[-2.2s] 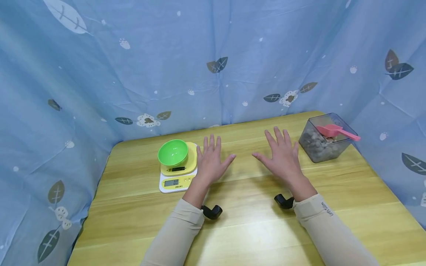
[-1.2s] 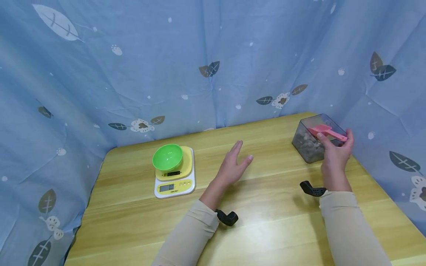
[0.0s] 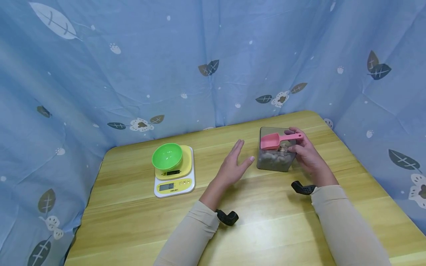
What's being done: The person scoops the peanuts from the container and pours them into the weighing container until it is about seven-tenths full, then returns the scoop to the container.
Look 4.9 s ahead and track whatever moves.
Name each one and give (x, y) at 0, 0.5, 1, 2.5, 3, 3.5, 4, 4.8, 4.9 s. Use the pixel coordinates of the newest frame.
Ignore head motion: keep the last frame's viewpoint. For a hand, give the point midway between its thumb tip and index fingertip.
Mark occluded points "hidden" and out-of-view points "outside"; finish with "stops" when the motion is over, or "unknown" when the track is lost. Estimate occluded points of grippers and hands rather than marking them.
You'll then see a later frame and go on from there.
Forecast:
clear gray plastic peanut container: (277, 150) (259, 157) (251, 158) stops
pink plastic scoop: (276, 140) (257, 147) (248, 147) (255, 142) (251, 145) (249, 145) (253, 148) stops
left hand: (247, 147) (245, 146) (239, 144) stops
right hand: (287, 138) (267, 142) (258, 142) (261, 140) (257, 143) (256, 143) (259, 144) (257, 150) (257, 151)

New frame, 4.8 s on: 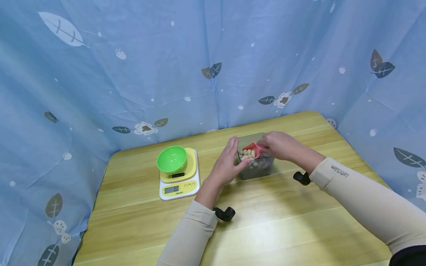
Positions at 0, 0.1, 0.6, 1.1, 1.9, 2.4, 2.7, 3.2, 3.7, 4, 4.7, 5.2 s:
pink plastic scoop: (254, 149) (255, 149) (256, 149) (258, 148) (257, 146) (260, 141) (258, 136) (239, 132) (211, 137) (200, 142) (186, 153) (183, 156)
left hand: (242, 148) (242, 148) (243, 147) (243, 148) (243, 148) (241, 147) (235, 145) (193, 145) (164, 158) (163, 161) (165, 163) (166, 163)
right hand: (261, 151) (261, 152) (260, 153) (264, 149) (261, 146) (266, 141) (265, 135) (245, 132) (216, 136) (204, 141) (189, 153) (186, 153)

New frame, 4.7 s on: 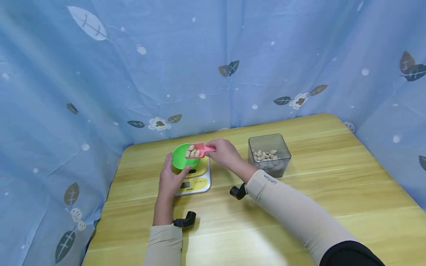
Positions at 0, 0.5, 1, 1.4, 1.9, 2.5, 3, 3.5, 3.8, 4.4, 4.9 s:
pink plastic scoop: (200, 150) (197, 153) (200, 150) (209, 146) (249, 135) (276, 141) (272, 147) (267, 148) (266, 149) (269, 151) (268, 146)
left hand: (177, 160) (179, 159) (179, 159) (178, 158) (201, 150) (248, 147) (254, 148) stops
right hand: (202, 150) (199, 150) (203, 147) (214, 145) (257, 136) (283, 140) (277, 143) (271, 147) (271, 147) (272, 151) (274, 144)

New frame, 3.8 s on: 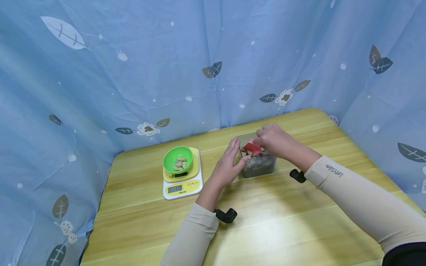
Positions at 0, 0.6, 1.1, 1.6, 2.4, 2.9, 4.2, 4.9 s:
right hand: (258, 144) (259, 148) (261, 142) (255, 144) (263, 147) (264, 147) (265, 146) (267, 143)

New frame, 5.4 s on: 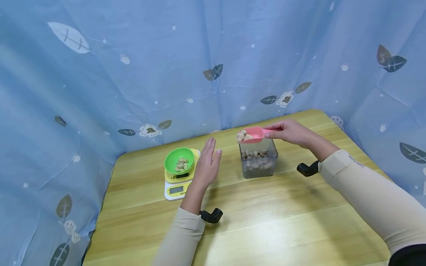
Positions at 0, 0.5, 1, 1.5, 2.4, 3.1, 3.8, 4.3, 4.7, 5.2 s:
pink plastic scoop: (255, 134) (225, 131) (197, 144) (194, 152) (194, 150) (227, 130) (259, 135) (260, 142) (259, 145) (258, 148)
left hand: (215, 143) (176, 153) (165, 162) (166, 163) (166, 163) (179, 149) (228, 142) (240, 144) stops
right hand: (261, 132) (232, 130) (202, 142) (197, 151) (197, 147) (233, 130) (266, 132) (264, 140) (267, 143) (264, 144)

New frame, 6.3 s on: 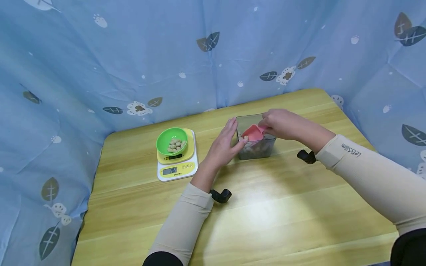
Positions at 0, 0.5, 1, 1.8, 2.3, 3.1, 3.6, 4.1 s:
pink plastic scoop: (254, 133) (258, 129) (255, 132) (256, 131) (257, 131) (264, 126) (264, 119) (240, 114)
left hand: (241, 129) (240, 129) (238, 129) (239, 129) (239, 129) (239, 129) (228, 126) (182, 129)
right hand: (262, 134) (267, 129) (262, 132) (263, 133) (261, 133) (271, 126) (272, 118) (246, 114)

